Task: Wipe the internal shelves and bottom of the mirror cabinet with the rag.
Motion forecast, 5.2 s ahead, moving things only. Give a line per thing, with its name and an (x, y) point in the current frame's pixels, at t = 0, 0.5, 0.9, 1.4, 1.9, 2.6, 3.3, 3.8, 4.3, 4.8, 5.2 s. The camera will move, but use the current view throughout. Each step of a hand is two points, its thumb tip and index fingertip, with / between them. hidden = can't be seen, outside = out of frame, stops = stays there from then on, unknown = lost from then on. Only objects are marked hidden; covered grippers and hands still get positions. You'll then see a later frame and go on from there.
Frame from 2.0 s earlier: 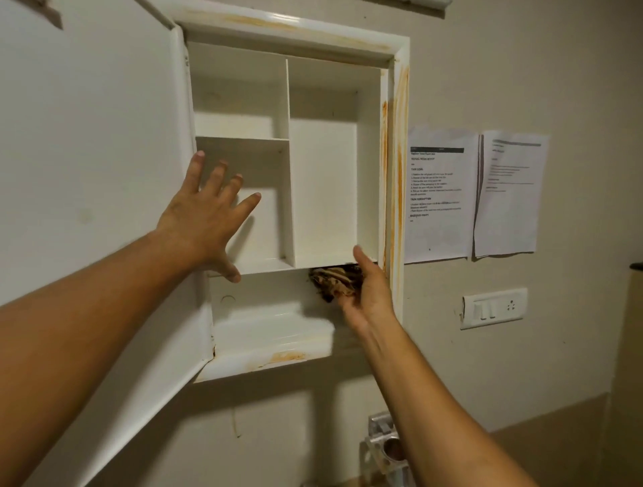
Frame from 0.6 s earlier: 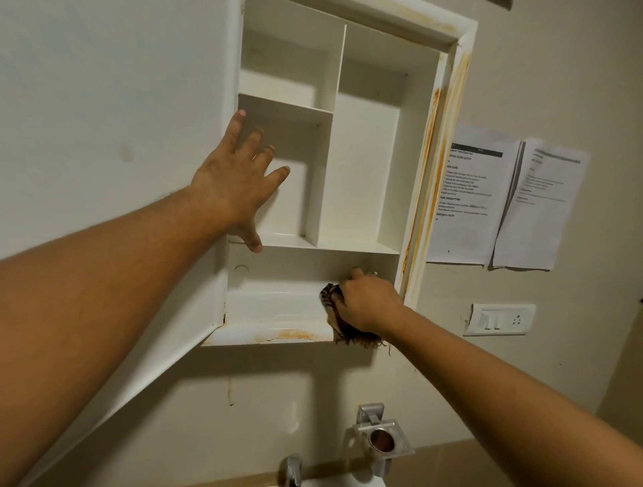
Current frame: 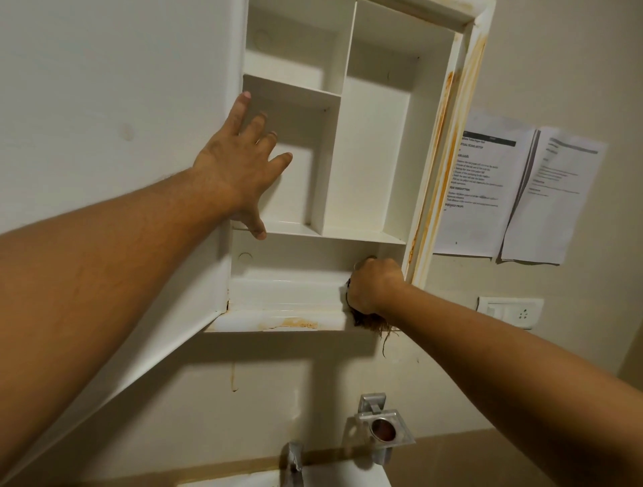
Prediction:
brown and black checked rag: (366, 315) (378, 319) (373, 315) (281, 288) (339, 282) (346, 286) (305, 290) (359, 282) (254, 286) (288, 281) (269, 274)
left hand: (266, 236)/(291, 151) (266, 236)/(286, 151) (267, 236)/(286, 151) (269, 236)/(285, 151) (269, 237)/(283, 152) (270, 236)/(284, 151) (272, 239)/(283, 155) (273, 238)/(284, 154) (252, 226)/(288, 152) stops
right hand: (354, 287)/(371, 293) (355, 291)/(369, 292) (349, 303)/(367, 303) (278, 295)/(279, 289) (322, 293)/(340, 277) (317, 298)/(342, 287) (266, 308)/(270, 292) (313, 291)/(310, 288) (256, 287)/(255, 289) (239, 282)/(233, 279) (278, 270)/(275, 255)

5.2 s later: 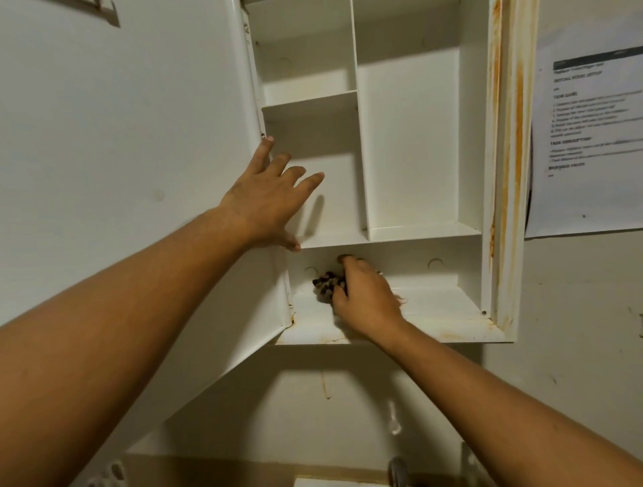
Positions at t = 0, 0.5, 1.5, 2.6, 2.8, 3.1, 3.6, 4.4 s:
brown and black checked rag: (330, 286) (297, 293) (302, 303) (411, 312) (435, 315) (350, 314) (342, 318) (387, 320)
left hand: (299, 244)/(317, 167) (298, 245)/(316, 169) (299, 245)/(314, 170) (299, 247)/(315, 172) (299, 246)/(314, 177) (298, 247)/(311, 182) (304, 256)/(314, 185) (304, 257)/(315, 185)
right hand: (336, 281)/(334, 267) (299, 294)/(303, 300) (308, 308)/(298, 314) (422, 349)/(412, 324) (384, 342)/(382, 329) (339, 356)/(332, 332) (315, 365)/(310, 338) (325, 356)/(328, 334)

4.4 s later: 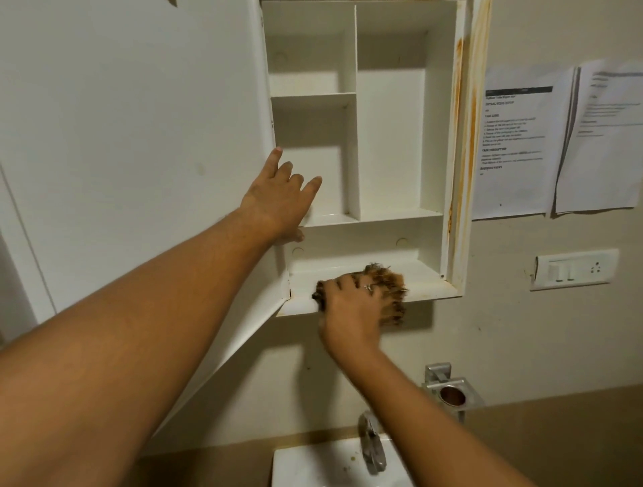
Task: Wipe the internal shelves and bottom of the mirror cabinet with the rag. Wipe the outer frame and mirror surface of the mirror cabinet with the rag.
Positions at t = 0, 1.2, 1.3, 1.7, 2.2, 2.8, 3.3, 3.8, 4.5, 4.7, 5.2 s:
brown and black checked rag: (374, 286) (360, 284) (399, 281) (426, 326) (325, 335) (399, 338) (401, 331) (321, 289) (419, 334) (376, 309) (370, 241)
left hand: (303, 236)/(314, 171) (307, 236)/(316, 170) (306, 238)/(315, 170) (308, 240)/(316, 172) (308, 241)/(315, 171) (308, 238)/(317, 171) (309, 238)/(316, 172) (310, 242)/(314, 172) (313, 247)/(317, 179) (333, 244)/(330, 188) (383, 165)/(374, 170)
right hand: (323, 321)/(323, 303) (362, 319)/(353, 295) (399, 310)/(387, 288) (420, 274)/(424, 281) (339, 316)/(329, 295) (423, 299)/(410, 282) (414, 296)/(407, 288) (318, 305)/(313, 288) (428, 287)/(416, 286) (387, 272)/(369, 268) (399, 179)/(384, 183)

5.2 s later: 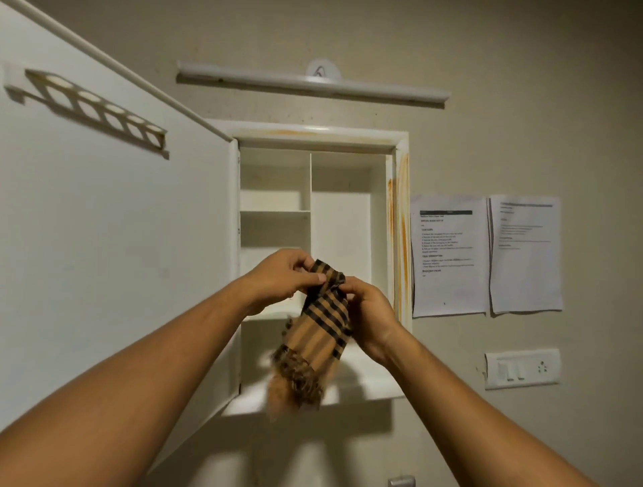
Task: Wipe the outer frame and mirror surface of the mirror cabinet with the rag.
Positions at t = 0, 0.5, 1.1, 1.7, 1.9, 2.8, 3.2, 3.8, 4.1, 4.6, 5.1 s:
brown and black checked rag: (314, 336) (322, 278) (363, 175) (307, 185) (317, 192) (340, 183) (339, 173) (394, 170) (407, 181) (363, 229) (405, 191)
left hand: (325, 271)/(320, 273) (323, 206)/(319, 208) (250, 122)/(265, 89) (242, 120)/(258, 102) (243, 121)/(257, 102) (263, 130)/(290, 91) (272, 135)/(301, 92) (298, 139)/(330, 94) (305, 141)/(336, 93) (325, 151)/(351, 97) (326, 155)/(350, 98)
right hand: (341, 281)/(330, 284) (337, 222)/(327, 232) (324, 169)/(323, 161) (260, 176)/(262, 162) (272, 181)/(273, 159) (343, 184)/(342, 168) (315, 184)/(319, 170) (357, 173)/(363, 167) (364, 173)/(372, 166) (363, 193)/(372, 183) (365, 203)/(373, 189)

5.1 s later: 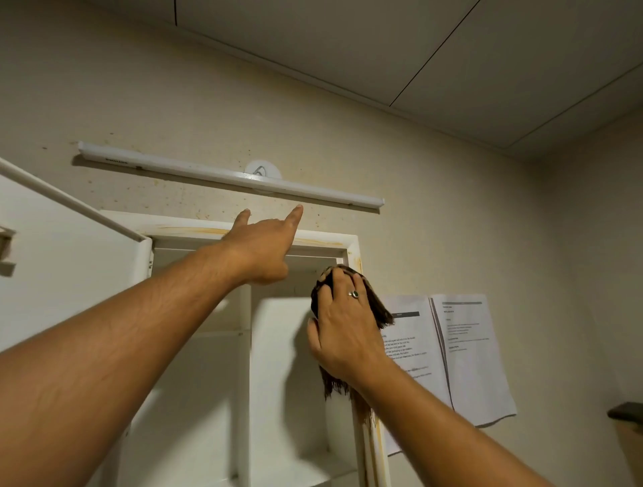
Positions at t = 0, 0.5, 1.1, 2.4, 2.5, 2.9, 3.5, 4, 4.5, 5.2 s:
brown and black checked rag: (364, 301) (354, 419) (359, 391) (371, 359) (351, 341) (354, 347) (351, 339) (348, 377) (344, 347) (365, 459)
left hand: (271, 260)/(299, 201) (281, 279)/(303, 217) (273, 339)/(286, 285) (259, 376)/(269, 330) (260, 376)/(270, 331) (260, 376)/(268, 333) (260, 374)/(268, 334) (263, 376)/(268, 333) (261, 383)/(267, 336) (265, 412)/(271, 361)
right hand: (318, 317)/(326, 299) (350, 404)/(347, 373) (348, 347)/(344, 320) (344, 326)/(334, 302) (335, 310)/(333, 288) (341, 337)/(338, 315) (339, 304)/(340, 299) (340, 343)/(332, 324) (340, 308)/(334, 295) (354, 402)/(345, 385)

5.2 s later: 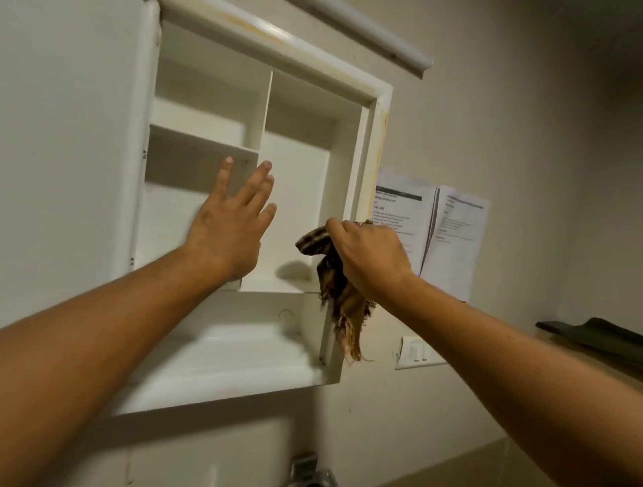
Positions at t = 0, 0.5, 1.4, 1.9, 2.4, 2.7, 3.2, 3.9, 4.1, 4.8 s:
brown and black checked rag: (340, 286) (347, 286) (322, 373) (342, 275) (337, 343) (325, 368) (351, 339) (366, 245) (363, 241) (353, 289)
left hand: (262, 233)/(274, 194) (254, 235)/(271, 200) (254, 241)/(262, 210) (252, 240)/(255, 214) stops
right hand: (343, 244)/(338, 230) (339, 252)/(333, 234) (323, 344)/(318, 313) (339, 269)/(330, 243) (332, 318)/(327, 296) (322, 335)/(316, 319) (370, 289)/(354, 288) (350, 264)/(338, 255) (352, 268)/(340, 257) (345, 303)/(329, 286)

